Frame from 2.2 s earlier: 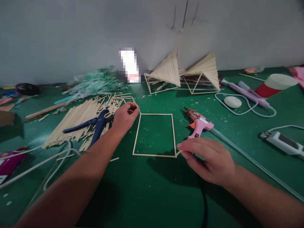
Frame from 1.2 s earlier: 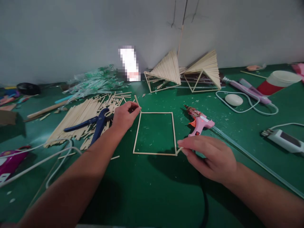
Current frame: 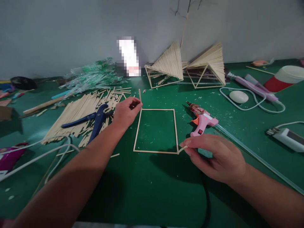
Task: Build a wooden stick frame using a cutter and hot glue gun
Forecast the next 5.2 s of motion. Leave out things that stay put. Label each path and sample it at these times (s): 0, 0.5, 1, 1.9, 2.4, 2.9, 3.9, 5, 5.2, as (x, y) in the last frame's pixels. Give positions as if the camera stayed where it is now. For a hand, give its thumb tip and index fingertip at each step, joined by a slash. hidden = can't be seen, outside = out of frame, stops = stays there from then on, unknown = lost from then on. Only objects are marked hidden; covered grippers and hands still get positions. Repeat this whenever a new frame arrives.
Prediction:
left hand: (142, 105)/(141, 103) (142, 105)/(141, 104) (141, 104)/(140, 104) (139, 105)/(135, 83) (139, 102)/(138, 92) (140, 104)/(139, 95) (141, 104)/(142, 97) (140, 104)/(142, 102) (141, 104)/(142, 102)
right hand: (190, 148)/(186, 147) (189, 148)/(185, 146) (188, 148)/(185, 145) (188, 148)/(184, 146) (189, 149)/(185, 147) (187, 148)/(181, 145) (182, 153)/(177, 147) (190, 153)/(182, 147) (189, 153)/(182, 149)

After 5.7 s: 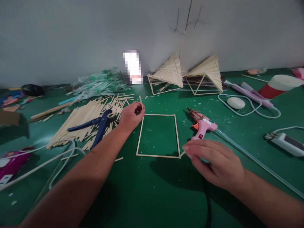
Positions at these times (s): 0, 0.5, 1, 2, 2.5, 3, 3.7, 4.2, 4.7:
left hand: (144, 110)/(144, 108) (144, 110)/(144, 109) (144, 110)/(144, 109) (144, 111)/(145, 110) (145, 112)/(145, 111) (137, 105)/(132, 100) (170, 120)/(172, 117) (170, 120)/(173, 114) (170, 123)/(175, 117)
right hand: (192, 153)/(185, 152) (191, 153)/(187, 153) (195, 154)/(191, 155) stops

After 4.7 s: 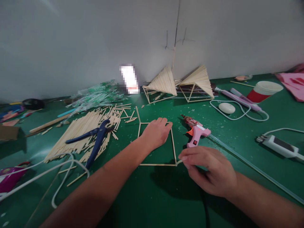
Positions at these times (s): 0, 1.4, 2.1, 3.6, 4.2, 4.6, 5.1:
left hand: (166, 130)/(171, 124) (168, 167)/(179, 156) (132, 170)/(137, 164) (141, 117)/(140, 117) (139, 118)/(139, 118) (140, 118)/(138, 113) (139, 119)/(135, 101)

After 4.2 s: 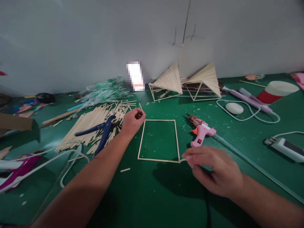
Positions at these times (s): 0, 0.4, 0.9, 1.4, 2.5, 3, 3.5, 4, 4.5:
left hand: (145, 114)/(144, 115) (145, 115)/(144, 109) (144, 115)/(141, 98) (144, 114)/(143, 100) (144, 113)/(143, 99) (143, 113)/(143, 99) (144, 114)/(143, 98) (144, 113)/(139, 98) (147, 114)/(143, 101)

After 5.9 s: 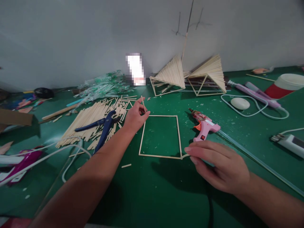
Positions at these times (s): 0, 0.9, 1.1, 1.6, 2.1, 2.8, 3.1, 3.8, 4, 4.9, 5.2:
left hand: (149, 112)/(146, 98) (146, 117)/(146, 105) (146, 118)/(146, 106) (146, 117)/(147, 108) (146, 117)/(146, 116) (156, 117)/(155, 119) (173, 118)/(176, 117) (173, 115)/(177, 116) (173, 115)/(177, 115) (155, 149)/(157, 147) (179, 165)/(182, 154)
right hand: (197, 156)/(186, 153) (193, 156)/(186, 151) (193, 156)/(184, 150) (193, 156)/(184, 150) (192, 156)/(184, 150) (192, 157)/(184, 150) (191, 157)/(183, 150) stops

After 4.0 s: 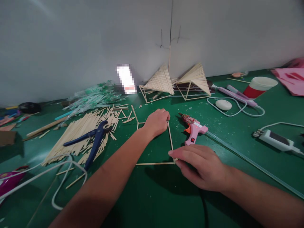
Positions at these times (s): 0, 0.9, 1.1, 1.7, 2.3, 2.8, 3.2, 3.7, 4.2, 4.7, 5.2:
short wooden stick: (176, 160) (177, 161) (175, 161) (177, 160) (177, 159) (178, 159) (177, 158) (178, 157) (179, 157) (179, 153) (176, 143)
left hand: (164, 121)/(168, 121) (148, 157)/(150, 155) (172, 170)/(174, 159) (174, 165)/(175, 161) (173, 169)/(177, 162) (170, 166)/(169, 164) (171, 164)/(170, 163) (170, 164)/(170, 164) (170, 164)/(171, 164) (169, 164)/(171, 163) (168, 159)/(171, 160)
right hand: (179, 161)/(170, 155) (181, 161)/(171, 157) (180, 161)/(170, 156) (181, 159)/(173, 155) (182, 159)/(172, 155) (183, 159)/(172, 154) (183, 157)/(173, 153) (183, 156)/(173, 152) (184, 156)/(173, 151) (181, 157)/(174, 147) (179, 147)/(175, 143)

